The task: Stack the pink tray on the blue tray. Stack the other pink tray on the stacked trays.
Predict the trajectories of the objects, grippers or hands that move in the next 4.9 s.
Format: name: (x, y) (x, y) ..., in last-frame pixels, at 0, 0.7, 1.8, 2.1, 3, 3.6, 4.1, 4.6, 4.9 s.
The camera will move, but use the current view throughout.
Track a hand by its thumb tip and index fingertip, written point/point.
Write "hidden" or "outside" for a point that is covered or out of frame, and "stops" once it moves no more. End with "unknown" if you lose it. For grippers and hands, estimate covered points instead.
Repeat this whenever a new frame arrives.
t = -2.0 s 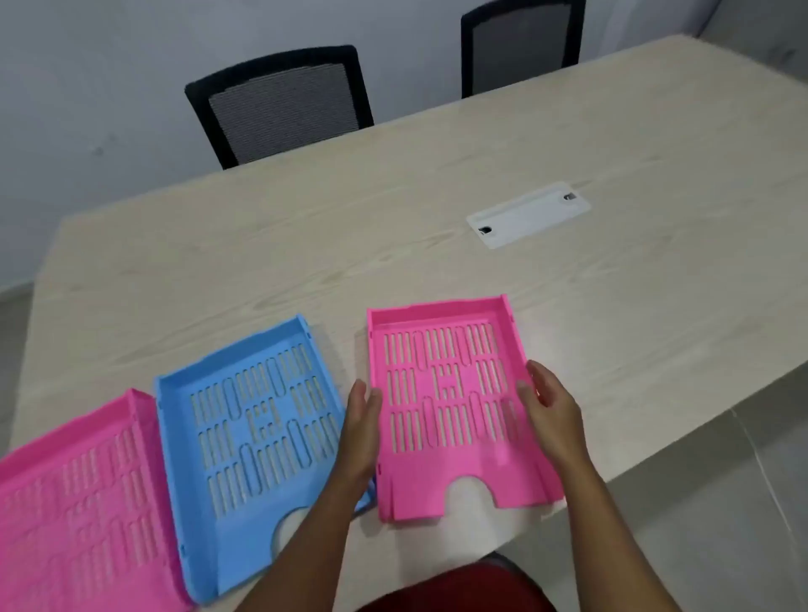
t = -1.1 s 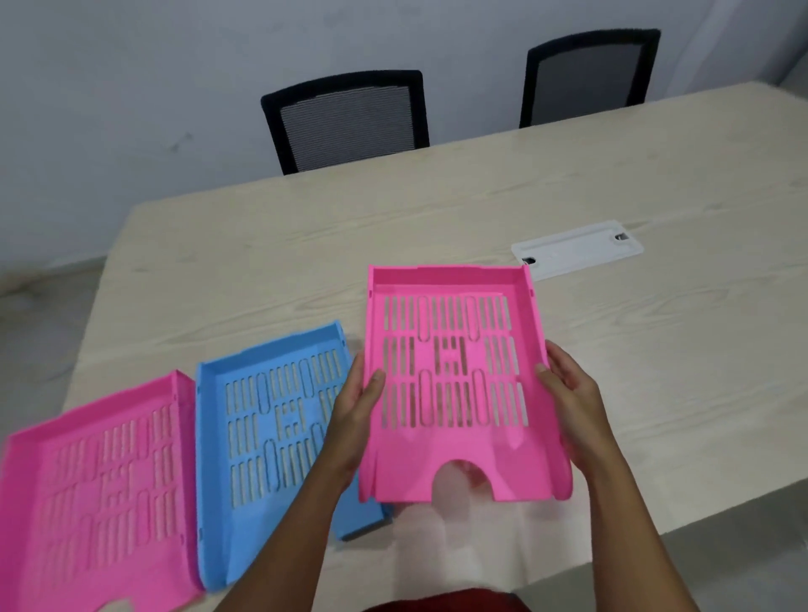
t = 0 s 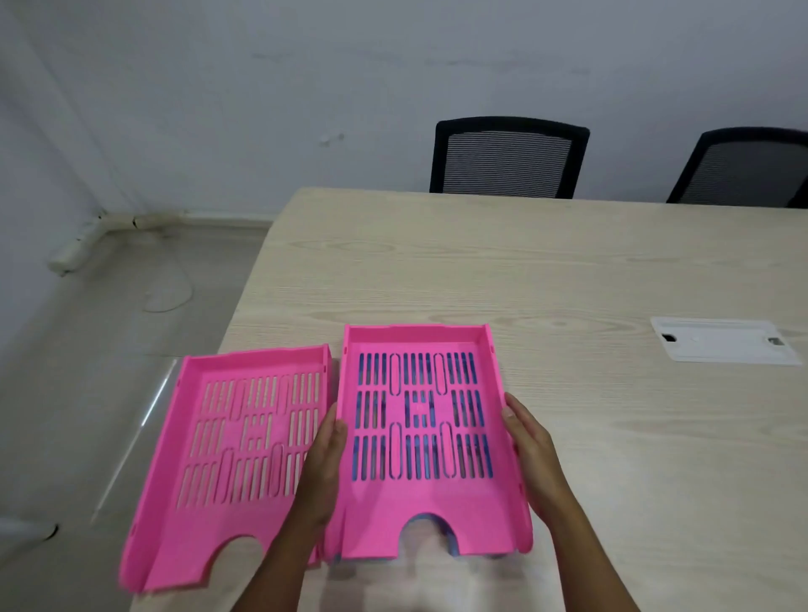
pink slotted plastic tray: (249, 452) (249, 452) (251, 454) (254, 449) (363, 381) (427, 412) stops
left hand: (341, 426)/(336, 400) (356, 425)/(342, 397) (146, 478)/(139, 460) (154, 484)/(164, 467) (252, 416)/(266, 382) (351, 445)/(351, 416) (339, 407)/(345, 405) (356, 407)/(358, 401) (357, 402)/(372, 406)
right hand: (500, 406)/(502, 388) (497, 414)/(512, 389) (276, 459)/(309, 415) (289, 460)/(321, 429) (442, 393)/(443, 360) (513, 428)/(510, 399) (520, 409)/(518, 397) (508, 403)/(486, 406) (510, 406)/(483, 412)

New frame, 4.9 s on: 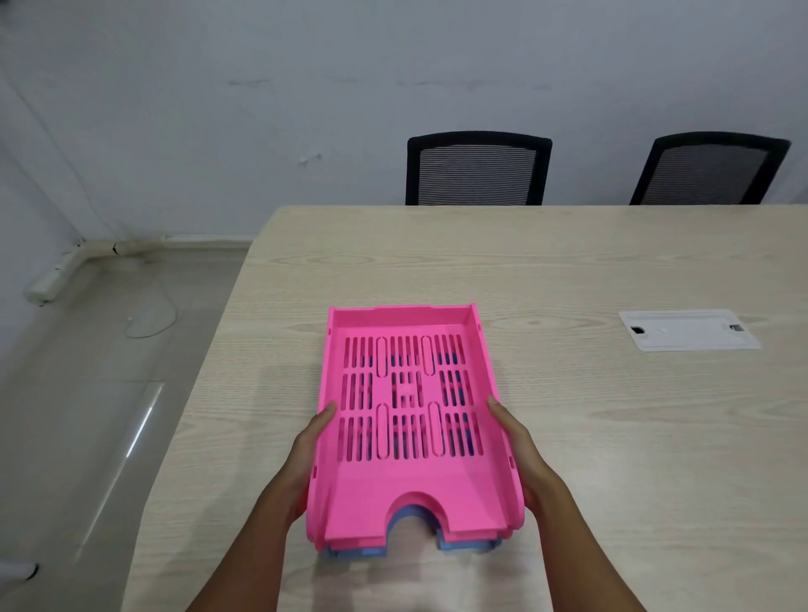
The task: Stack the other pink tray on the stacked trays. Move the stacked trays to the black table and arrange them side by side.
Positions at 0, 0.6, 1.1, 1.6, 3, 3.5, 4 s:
pink slotted plastic tray: (409, 427) (377, 450) (231, 540) outside outside outside outside
blue slotted plastic tray: (409, 439) (380, 462) (246, 546) outside outside outside outside
pink slotted plastic tray: (408, 410) (372, 438) (203, 540) outside outside outside hidden
left hand: (337, 404)/(354, 409) (303, 470)/(318, 467) outside/(148, 607) outside unknown
right hand: (485, 399)/(461, 408) (445, 415)/(427, 429) (283, 475)/(279, 489) outside outside unknown

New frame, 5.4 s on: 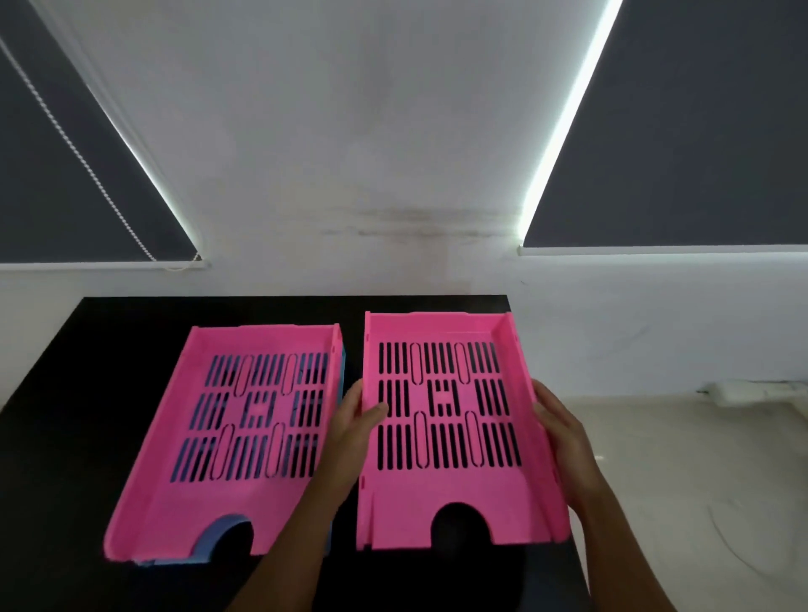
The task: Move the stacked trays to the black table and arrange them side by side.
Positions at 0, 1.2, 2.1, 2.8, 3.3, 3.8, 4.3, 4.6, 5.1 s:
pink slotted plastic tray: (249, 427) (249, 427) (249, 432) (184, 400) (67, 444) (92, 463) (112, 458) stops
left hand: (384, 407)/(371, 379) (393, 413)/(388, 391) (172, 422)/(160, 378) (63, 409)/(75, 383) outside outside outside (107, 455)/(95, 428) (172, 461)/(155, 425)
right hand: (534, 404)/(522, 381) (523, 402)/(513, 382) (314, 431)/(335, 402) (215, 413)/(230, 387) (79, 451)/(114, 408) (83, 468)/(110, 433) (125, 452)/(151, 425) (240, 437)/(260, 411) (318, 447)/(376, 428)

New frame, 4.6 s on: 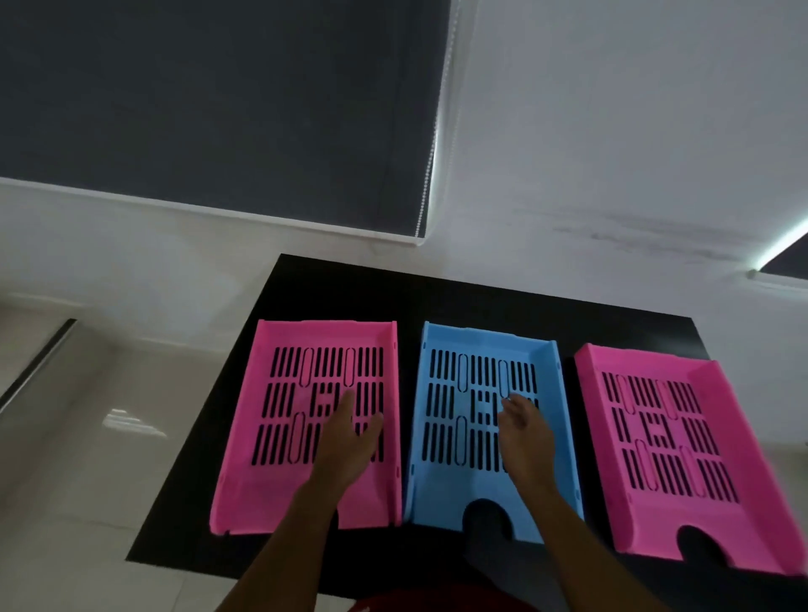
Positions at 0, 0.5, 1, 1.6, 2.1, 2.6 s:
pink slotted plastic tray: (321, 415) (321, 415) (335, 406) (337, 405) (347, 389) (361, 362)
blue slotted plastic tray: (485, 423) (487, 421) (488, 421) (492, 422) (496, 406) (502, 378)
pink slotted plastic tray: (664, 445) (664, 445) (640, 443) (632, 440) (635, 429) (634, 404)
left hand: (381, 414)/(351, 385) (423, 429)/(397, 391) (427, 437)/(406, 390) (430, 437)/(411, 390) (436, 416)/(421, 371) (443, 389)/(428, 341)
right hand: (503, 418)/(510, 396) (564, 441)/(609, 432) (567, 446)/(570, 434) (573, 445)/(572, 430) (577, 430)/(573, 418) (580, 400)/(576, 389)

